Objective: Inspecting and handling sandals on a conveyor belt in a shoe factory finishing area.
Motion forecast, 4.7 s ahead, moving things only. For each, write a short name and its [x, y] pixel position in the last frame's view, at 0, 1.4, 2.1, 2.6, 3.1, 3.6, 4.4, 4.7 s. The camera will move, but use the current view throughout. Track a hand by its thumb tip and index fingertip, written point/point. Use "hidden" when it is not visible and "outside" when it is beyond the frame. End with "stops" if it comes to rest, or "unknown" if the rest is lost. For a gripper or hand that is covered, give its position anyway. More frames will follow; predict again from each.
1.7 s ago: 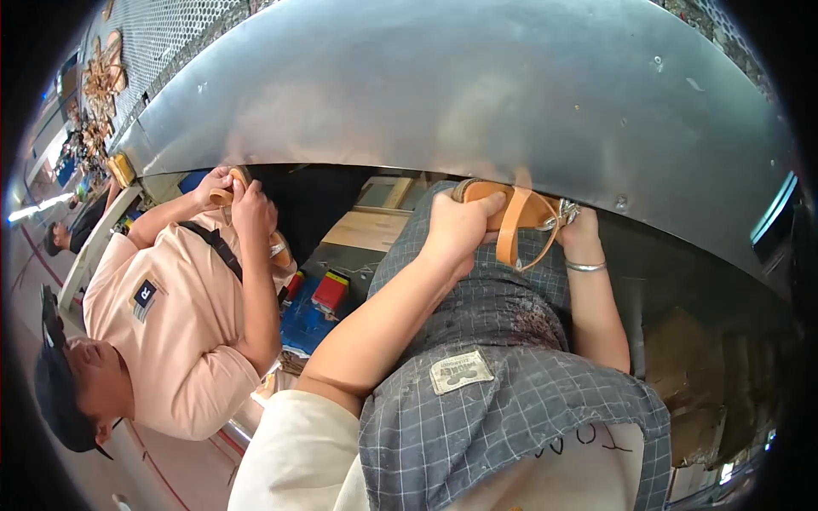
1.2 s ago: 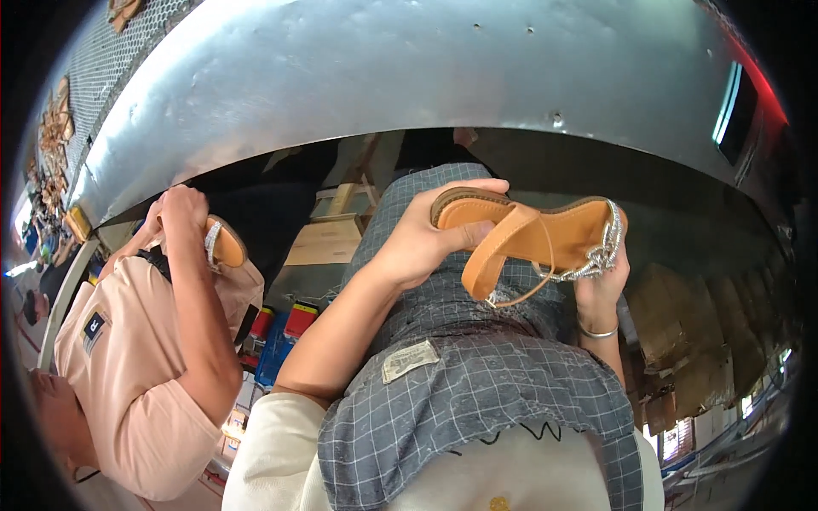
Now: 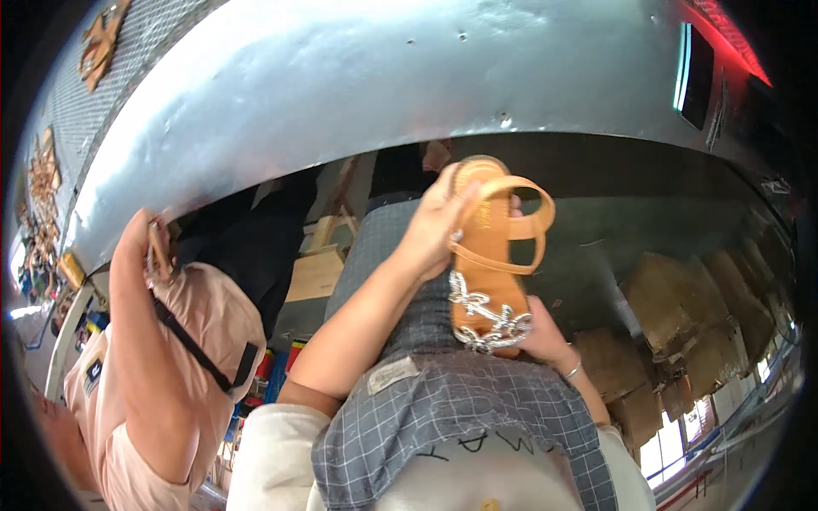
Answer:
tan sandal with silver butterfly straps: [487, 258] [425, 250] [332, 101] [82, 152] [57, 139] stops
tan sandal with silver ornament straps: [105, 45] [105, 45] [105, 45] [105, 45] [131, 26] hidden [516, 315] [506, 261]
left hand: [481, 184]/[488, 168] [269, 220]/[320, 164] [169, 202]/[183, 176] [73, 204]/[73, 183] [114, 63]/[100, 90] unknown
right hand: [491, 338]/[488, 305] [539, 389]/[545, 325] [581, 293]/[576, 282] [581, 277]/[576, 265] [650, 331]/[652, 307] [706, 255]/[672, 209] [589, 334]/[585, 309] [585, 269]/[578, 259]

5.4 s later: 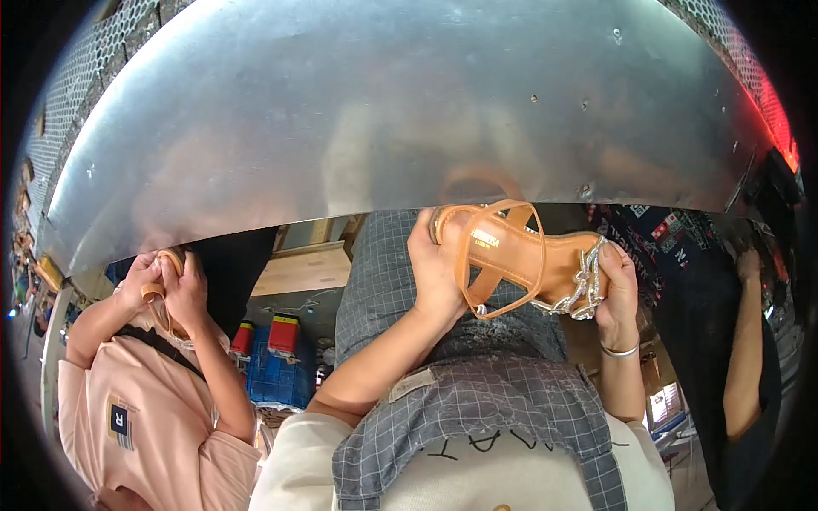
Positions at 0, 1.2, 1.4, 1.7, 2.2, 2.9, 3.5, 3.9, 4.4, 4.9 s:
tan sandal with silver ornament straps: [518, 255] [548, 240] [540, 240] [556, 254] [573, 260] [555, 243] [563, 246] [545, 285] [471, 322] [446, 269]
left hand: [466, 213]/[468, 212] [482, 209]/[485, 204] [488, 218]/[489, 211] [512, 245]/[510, 235] [546, 262]/[537, 254] [545, 243]/[539, 233] [526, 237]/[520, 209] [506, 254]/[502, 230] [477, 234]/[474, 210] [465, 185]/[468, 185]
right hand: [602, 249]/[596, 242] [605, 207]/[598, 200] [600, 196]/[588, 195] [583, 214]/[574, 210] [579, 219]/[575, 214] [567, 204]/[560, 199] [595, 232]/[586, 221] [593, 296]/[585, 282] [469, 332]/[474, 275] [441, 301]/[436, 278]

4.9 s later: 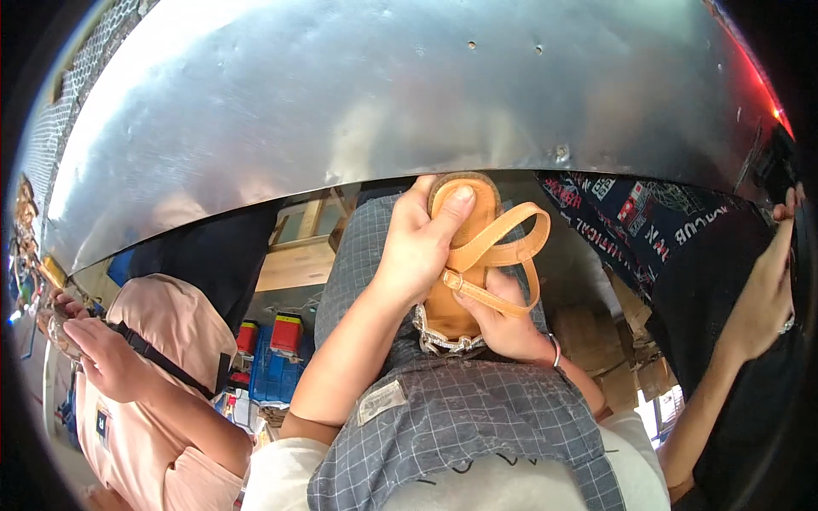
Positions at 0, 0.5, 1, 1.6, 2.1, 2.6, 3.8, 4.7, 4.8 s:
tan sandal with silver ornament straps: [460, 262] [501, 322] [461, 365] [455, 369] [228, 206] hidden hidden hidden hidden
left hand: [468, 186]/[470, 184] [491, 173]/[498, 175] [382, 194]/[407, 158] outside [61, 370]/[71, 303] unknown
right hand: [455, 290]/[448, 270] [470, 272]/[459, 252] [425, 314]/[437, 279] [461, 424]/[458, 382] [574, 328]/[536, 290] [363, 66]/[344, 82] unknown

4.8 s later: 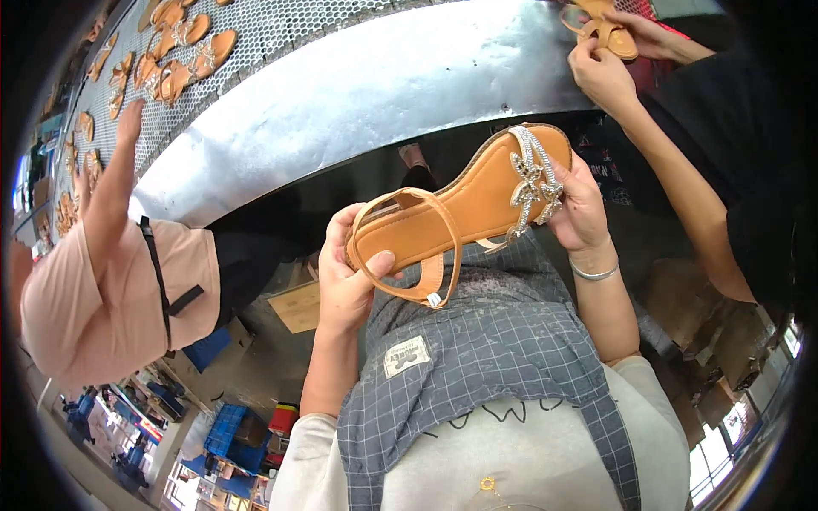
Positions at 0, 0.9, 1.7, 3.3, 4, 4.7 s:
tan sandal with silver starfish straps: [463, 204] [460, 177] [437, 157] [465, 157] [496, 164] [452, 176]
left hand: [390, 254]/[372, 210] [420, 186]/[419, 181] [425, 190]/[432, 192] [379, 173]/[420, 163] [350, 203]/[379, 185] [308, 212]/[340, 194]
right hand: [550, 155]/[531, 139] [532, 180]/[517, 174] [519, 181]/[508, 177] [575, 182]/[554, 169] [590, 164]/[548, 154] [572, 152]/[521, 144]

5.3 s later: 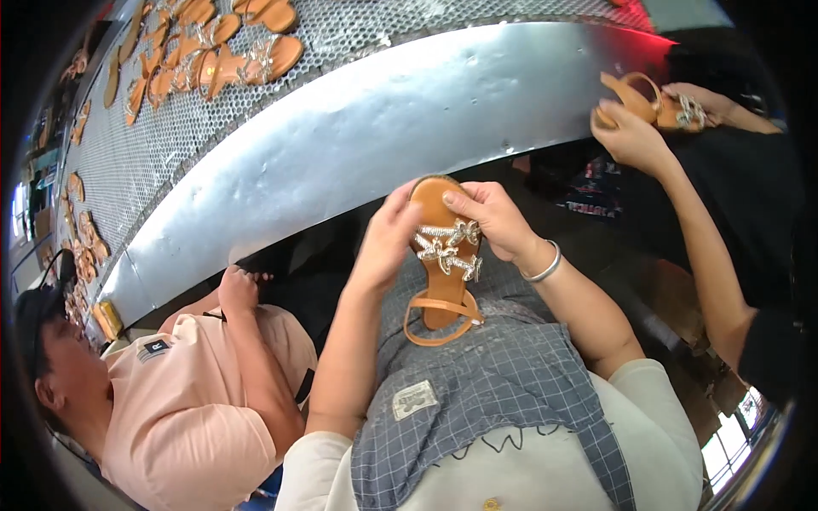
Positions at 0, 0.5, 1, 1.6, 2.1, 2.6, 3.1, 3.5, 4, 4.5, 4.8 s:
tan sandal with silver starfish straps: [445, 255] [417, 237] [413, 245] [363, 220] [87, 163] [64, 160] hidden hidden hidden hidden hidden
tan sandal with silver starfish straps: hidden hidden hidden [174, 78] [174, 78] [168, 76] [123, 10] [420, 74] [539, 260] [533, 293] [540, 280]
tan sandal with silver starfish straps: hidden hidden hidden [193, 42] [193, 42] [183, 45] [189, 6] [459, 52] [496, 70] stops
left hand: [411, 199]/[423, 190] [418, 232]/[424, 230] [414, 234]/[421, 233] [359, 183]/[363, 177] [99, 188]/[108, 181] [171, 73]/[166, 85] [182, 5]/[176, 26] [358, 57]/[368, 70] [464, 282]/[491, 276] [433, 294]/[450, 284] [475, 308]/[464, 284]
right hand: [450, 193]/[437, 202] [437, 229]/[434, 240] [431, 232]/[430, 243] [426, 188]/[420, 191] [438, 106]/[425, 117] [414, 98]/[406, 108] [437, 89]/[426, 96] [515, 153]/[508, 138] [565, 241]/[543, 219] [585, 269]/[570, 257] [611, 245]/[584, 243]

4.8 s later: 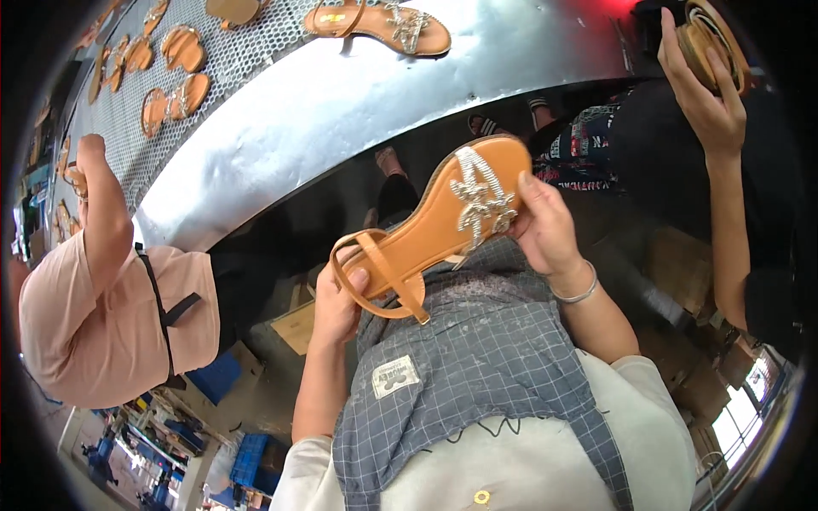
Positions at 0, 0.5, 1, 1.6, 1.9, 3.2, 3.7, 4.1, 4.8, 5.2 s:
tan sandal with silver starfish straps: [437, 227] [444, 224] [447, 224] [477, 233] [491, 240] [468, 271] [478, 255] [472, 246] [407, 230] [414, 242]
left hand: [362, 265]/[368, 243] [398, 276]/[385, 237] [375, 195]/[378, 191] [389, 200]/[396, 199] [387, 207]/[395, 206] [412, 183]/[432, 183] [410, 169]/[429, 167] [415, 167]/[438, 161] [412, 160]/[422, 168] [415, 155]/[431, 169]
right hand: [525, 173]/[491, 177] [534, 178]/[512, 174] [511, 245]/[497, 220] [542, 225]/[531, 212] [558, 217]/[550, 204] [489, 308]/[490, 297] [505, 278]/[507, 265] [503, 292]/[500, 270] [431, 155]/[424, 163] [430, 151]/[432, 163]

